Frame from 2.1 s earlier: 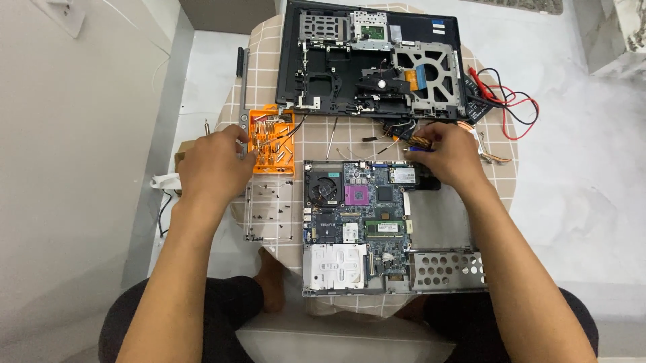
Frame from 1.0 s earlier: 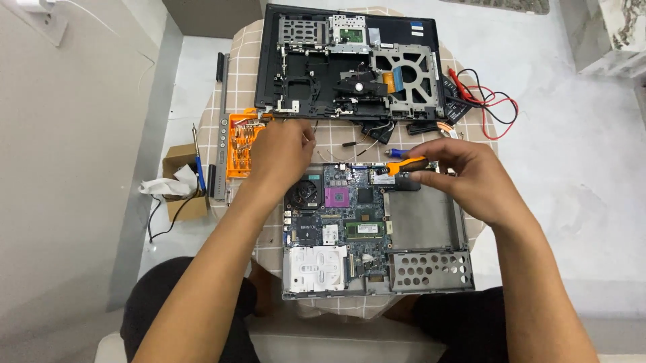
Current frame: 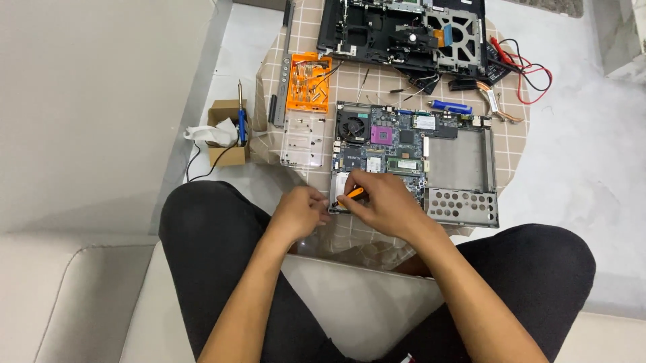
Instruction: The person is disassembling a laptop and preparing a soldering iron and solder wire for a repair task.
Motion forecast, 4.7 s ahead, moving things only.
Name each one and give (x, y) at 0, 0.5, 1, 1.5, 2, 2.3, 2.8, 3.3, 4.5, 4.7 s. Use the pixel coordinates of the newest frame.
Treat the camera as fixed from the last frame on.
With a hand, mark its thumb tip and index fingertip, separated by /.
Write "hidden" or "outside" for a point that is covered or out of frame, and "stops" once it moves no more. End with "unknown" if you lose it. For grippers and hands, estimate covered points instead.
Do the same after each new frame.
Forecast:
orange and black screwdriver: (352, 195) (342, 183) (332, 173) (316, 185) (316, 187) (320, 187) (314, 184) (399, 148) hidden hidden
left hand: (327, 203)/(327, 201) (320, 208)/(324, 200) (331, 199)/(330, 186) (331, 195)/(321, 193) (330, 196)/(318, 191) (330, 196)/(323, 193) (330, 194)/(321, 190) (392, 160)/(398, 145) (197, 152)/(196, 154) (200, 141)/(197, 139)
right hand: (344, 203)/(345, 197) (331, 197)/(334, 187) (320, 191)/(333, 180) (382, 221)/(384, 213) (381, 220)/(382, 211) (380, 220)/(381, 210) (379, 220)/(381, 209) (407, 156)/(405, 137) unknown

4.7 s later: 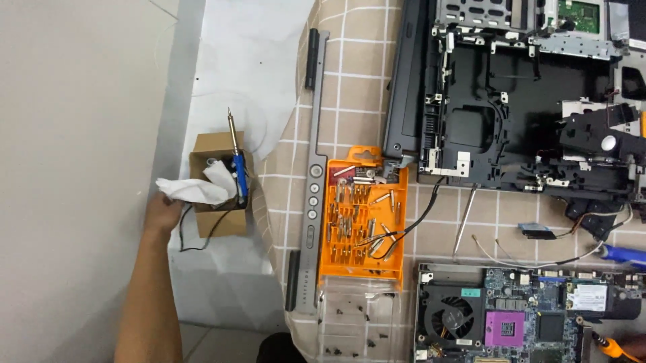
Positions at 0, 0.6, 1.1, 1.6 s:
blue soldering iron with cord: (237, 160) (241, 207) (208, 239) hidden
left hand: (181, 197)/(177, 189) (140, 253)/(155, 273) (136, 256)/(132, 226) unknown

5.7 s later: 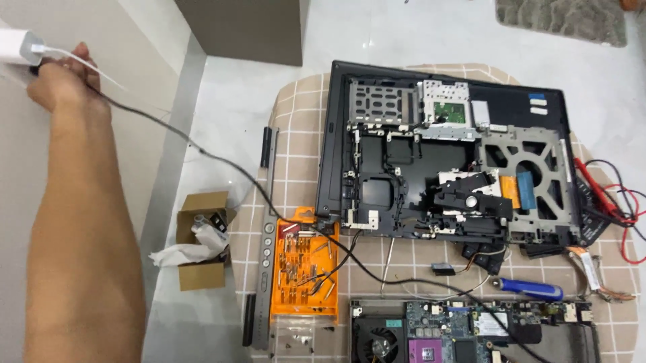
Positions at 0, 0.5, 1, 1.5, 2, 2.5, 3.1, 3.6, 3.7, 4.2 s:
left hand: (70, 77)/(67, 65) (60, 51)/(67, 50) (73, 158)/(71, 149) outside outside outside (165, 331)/(202, 329) outside unknown

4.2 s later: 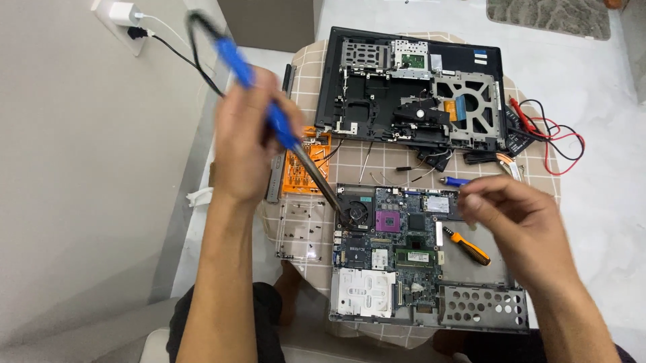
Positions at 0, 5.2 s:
crumpled white tissue: (200, 197) (217, 190)
left hand: (266, 81)/(285, 106) (220, 235)/(221, 228)

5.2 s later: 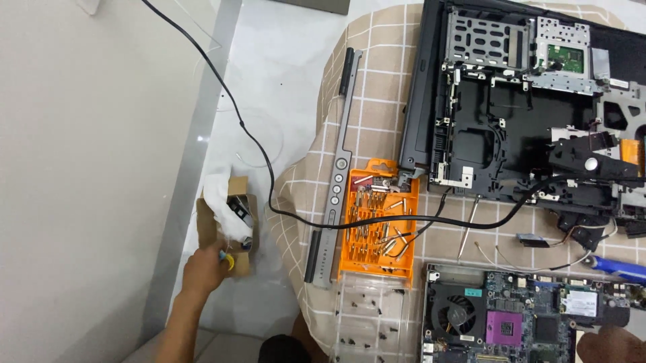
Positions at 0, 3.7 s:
yellow solder wire spool: (227, 262) (196, 263)
crumpled white tissue: (221, 205) (216, 173)
left hand: (226, 263)/(227, 251) (199, 265)/(189, 242)

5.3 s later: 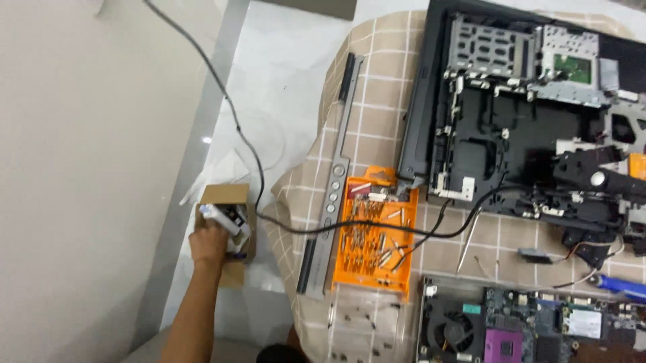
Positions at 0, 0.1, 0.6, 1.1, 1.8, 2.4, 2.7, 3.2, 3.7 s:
blue soldering iron with cord: hidden hidden (640, 360) outside outside outside stops
yellow solder wire spool: hidden hidden (207, 255) outside outside outside outside outside outside
left hand: (212, 232)/(214, 234) (211, 229)/(215, 233) (196, 259)/(196, 247) outside outside outside outside outside outside

